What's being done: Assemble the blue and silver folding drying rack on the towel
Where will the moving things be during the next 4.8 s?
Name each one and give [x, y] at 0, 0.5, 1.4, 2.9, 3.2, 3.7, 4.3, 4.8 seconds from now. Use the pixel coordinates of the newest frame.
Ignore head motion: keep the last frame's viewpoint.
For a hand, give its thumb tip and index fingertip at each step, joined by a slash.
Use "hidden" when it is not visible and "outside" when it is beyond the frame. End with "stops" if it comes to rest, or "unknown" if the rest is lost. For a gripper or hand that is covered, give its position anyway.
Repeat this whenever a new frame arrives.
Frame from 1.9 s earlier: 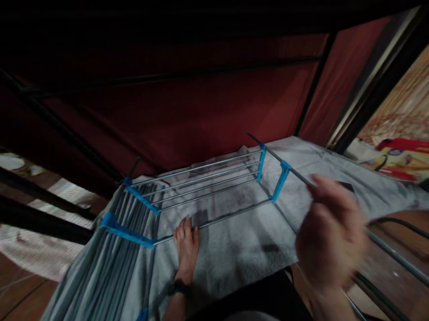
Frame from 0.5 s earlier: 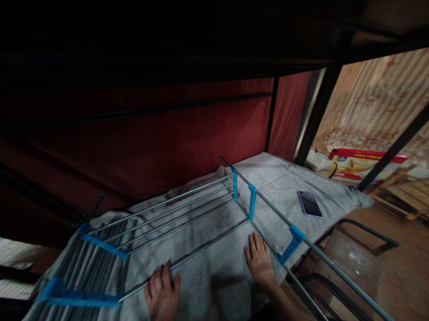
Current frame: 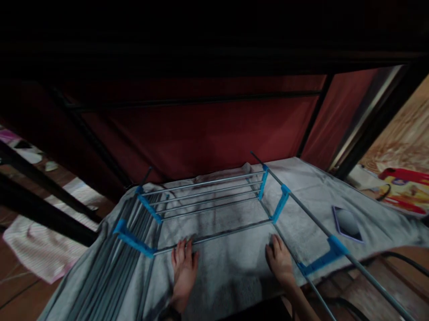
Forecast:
left hand: [193, 254]/[191, 242] [151, 256]/[137, 252] [153, 243]/[150, 244] unknown
right hand: [270, 247]/[270, 237] [276, 215]/[278, 209] [272, 205]/[271, 206] [271, 228]/[269, 219] [256, 220]/[252, 211] [254, 221]/[250, 217] [261, 199]/[264, 189] [260, 185]/[262, 180]

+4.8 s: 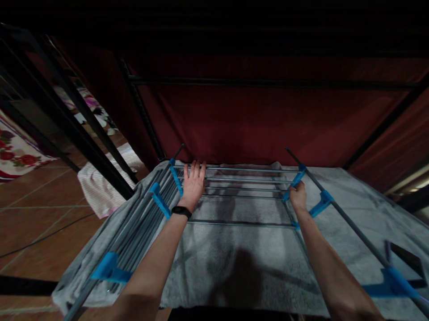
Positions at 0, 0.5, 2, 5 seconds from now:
left hand: [202, 179]/[204, 163] [201, 178]/[204, 164] [221, 193]/[227, 190] unknown
right hand: [291, 187]/[293, 182] [293, 187]/[290, 184] [255, 254]/[249, 243] [254, 251]/[246, 240]

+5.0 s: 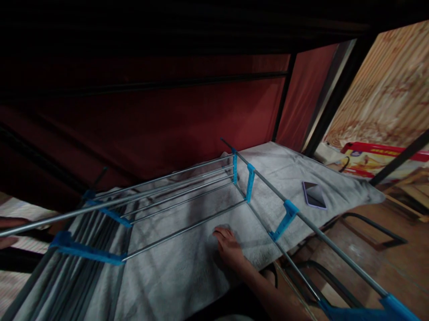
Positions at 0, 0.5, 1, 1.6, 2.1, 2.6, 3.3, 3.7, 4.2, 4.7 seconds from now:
silver metal rod: hidden [121, 215] [150, 227] [180, 232] [183, 237] [188, 239] [200, 245] [209, 239] [203, 234] [203, 235]
right hand: [221, 242]/[212, 236] [219, 242]/[210, 237] [220, 242]/[211, 237] [222, 245]/[212, 237] [222, 245]/[212, 236] [223, 246]/[214, 236] [234, 228]/[233, 225] [243, 221]/[244, 221] [237, 224]/[238, 222] [235, 225]/[236, 222]

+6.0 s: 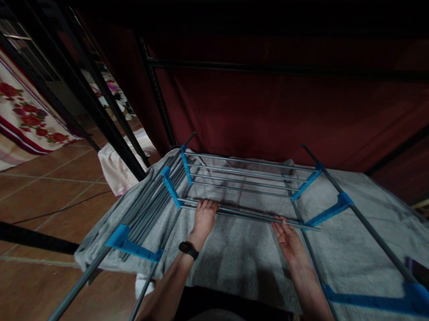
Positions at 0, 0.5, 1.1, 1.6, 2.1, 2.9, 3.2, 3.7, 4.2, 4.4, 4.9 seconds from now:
silver metal rod: [245, 213] [237, 208] [235, 211] [233, 211] [233, 211] [231, 211] [233, 213] [231, 212] stops
left hand: [212, 210]/[219, 206] [232, 211]/[236, 205] [260, 218]/[270, 215] [265, 221]/[271, 216] [259, 217]/[270, 215] [275, 228]/[280, 229] [285, 230]/[285, 231] [291, 232]/[296, 226] [290, 224]/[298, 225] [297, 227]/[306, 226] [299, 228]/[305, 228]
right hand: [284, 223]/[285, 225] [283, 215]/[283, 218] [282, 217]/[280, 218] [320, 229]/[323, 225] [312, 219]/[309, 216] [311, 221]/[307, 218] stops

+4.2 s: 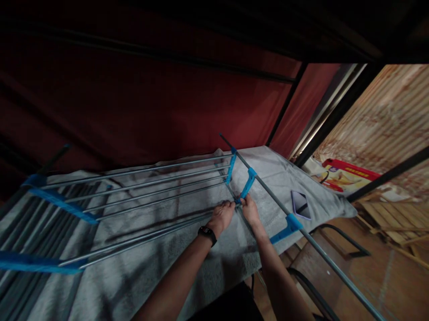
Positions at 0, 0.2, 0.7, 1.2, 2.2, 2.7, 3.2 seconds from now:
silver metal rod: [168, 229] [167, 229] [167, 228] [164, 229] [161, 229] [160, 230] [158, 231]
left hand: [228, 210]/[235, 207] [233, 210]/[240, 205] [235, 209]/[239, 207] [238, 206]/[240, 205] [238, 205]/[237, 204] [237, 204]/[236, 204] [236, 202]/[235, 202]
right hand: [241, 200]/[240, 198] [241, 199]/[240, 198] [241, 200]/[239, 199] [241, 201]/[238, 199] [241, 185]/[238, 193] stops

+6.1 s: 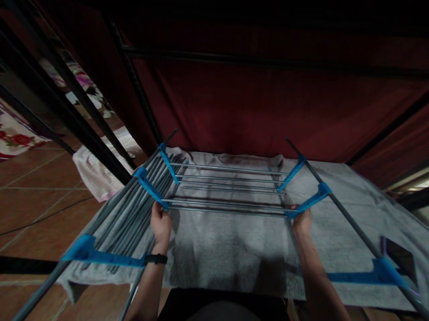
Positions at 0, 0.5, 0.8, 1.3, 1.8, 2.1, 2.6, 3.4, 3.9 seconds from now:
silver metal rod: [252, 159] [252, 159] [252, 159] [252, 159] [252, 159] [233, 184] [247, 180] [233, 165] [233, 164]
left hand: [166, 211]/[162, 199] [169, 214]/[164, 200] [173, 210]/[163, 201] [193, 222]/[194, 217] [192, 223]/[196, 219] stops

